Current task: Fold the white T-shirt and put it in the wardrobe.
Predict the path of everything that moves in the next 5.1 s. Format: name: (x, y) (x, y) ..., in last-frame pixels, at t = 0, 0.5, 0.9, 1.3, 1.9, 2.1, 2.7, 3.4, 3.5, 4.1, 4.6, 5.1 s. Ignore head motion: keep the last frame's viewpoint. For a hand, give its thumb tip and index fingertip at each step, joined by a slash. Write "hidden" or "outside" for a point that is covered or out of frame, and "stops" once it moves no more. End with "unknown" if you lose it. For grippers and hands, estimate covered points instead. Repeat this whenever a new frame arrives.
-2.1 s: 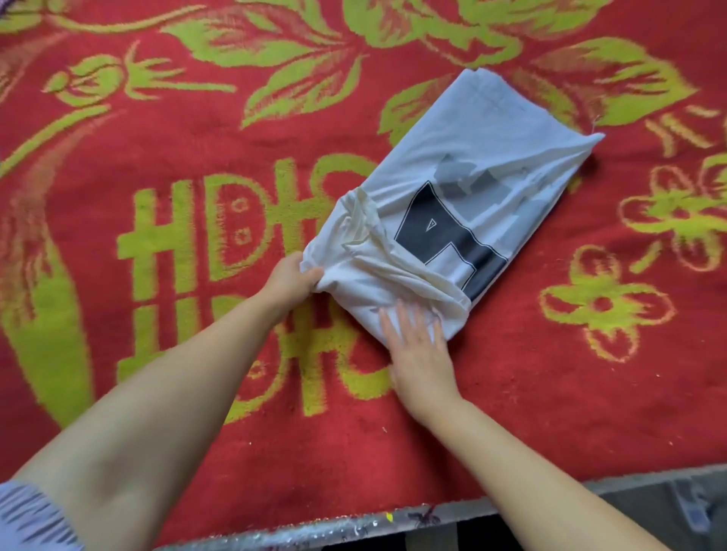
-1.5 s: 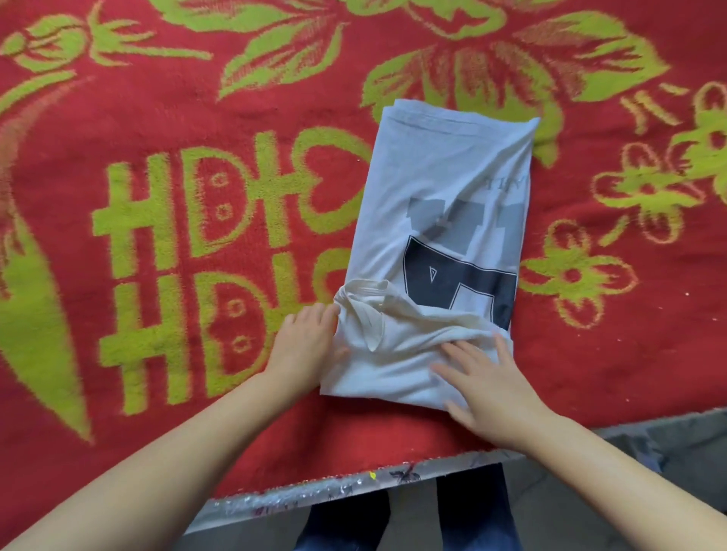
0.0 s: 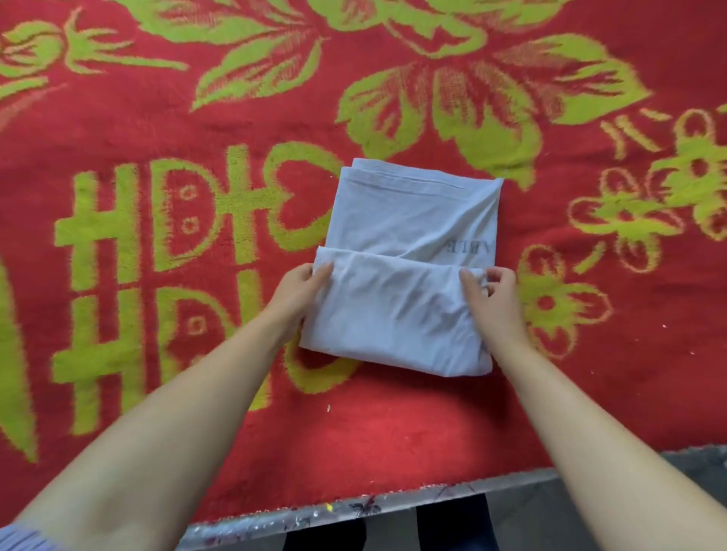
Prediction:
white T-shirt: (407, 270) (410, 271) (410, 266) (414, 276) (405, 271) (404, 270) (416, 237) hidden hidden hidden hidden hidden
left hand: (332, 264)/(335, 280) (337, 275)/(317, 270) (328, 323)/(352, 315) (345, 250)/(353, 252) (324, 250)/(306, 251) (375, 332)/(378, 284) (360, 245)/(391, 199) unknown
right hand: (461, 273)/(478, 276) (461, 298)/(496, 269) (477, 358)/(441, 329) (500, 230)/(491, 220) (487, 242)/(503, 224) (435, 328)/(415, 265) (471, 236)/(431, 191) unknown

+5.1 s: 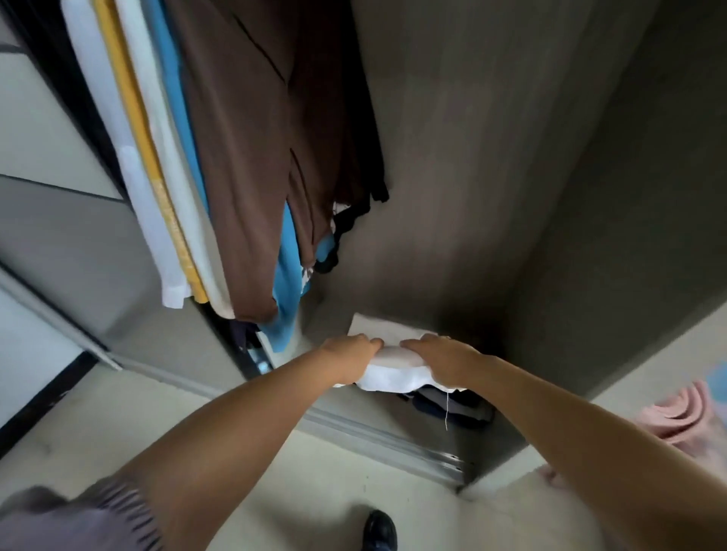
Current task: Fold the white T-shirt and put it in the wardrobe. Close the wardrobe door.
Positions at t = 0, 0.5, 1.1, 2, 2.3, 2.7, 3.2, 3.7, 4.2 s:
white T-shirt: (394, 368) (398, 302) (394, 345) (371, 334) stops
grey sliding wardrobe door: (48, 142) (48, 142) (48, 142) (48, 142) (48, 142) (10, 129) (21, 130) (69, 141) (170, 155)
left hand: (360, 366)/(374, 347) (378, 295)/(389, 286) (375, 363)/(391, 338) (317, 199)/(327, 193) (132, 116)/(131, 82) (94, 143)/(97, 114) (100, 148)/(108, 119) (199, 175)/(205, 135) (302, 116)/(310, 4)
right hand: (431, 362)/(398, 338) (416, 308)/(406, 289) (393, 356)/(398, 342) (331, 169)/(318, 166) (167, 76)/(140, 66) (8, 2)/outside (37, 15)/outside (155, 20)/outside (386, 78)/outside

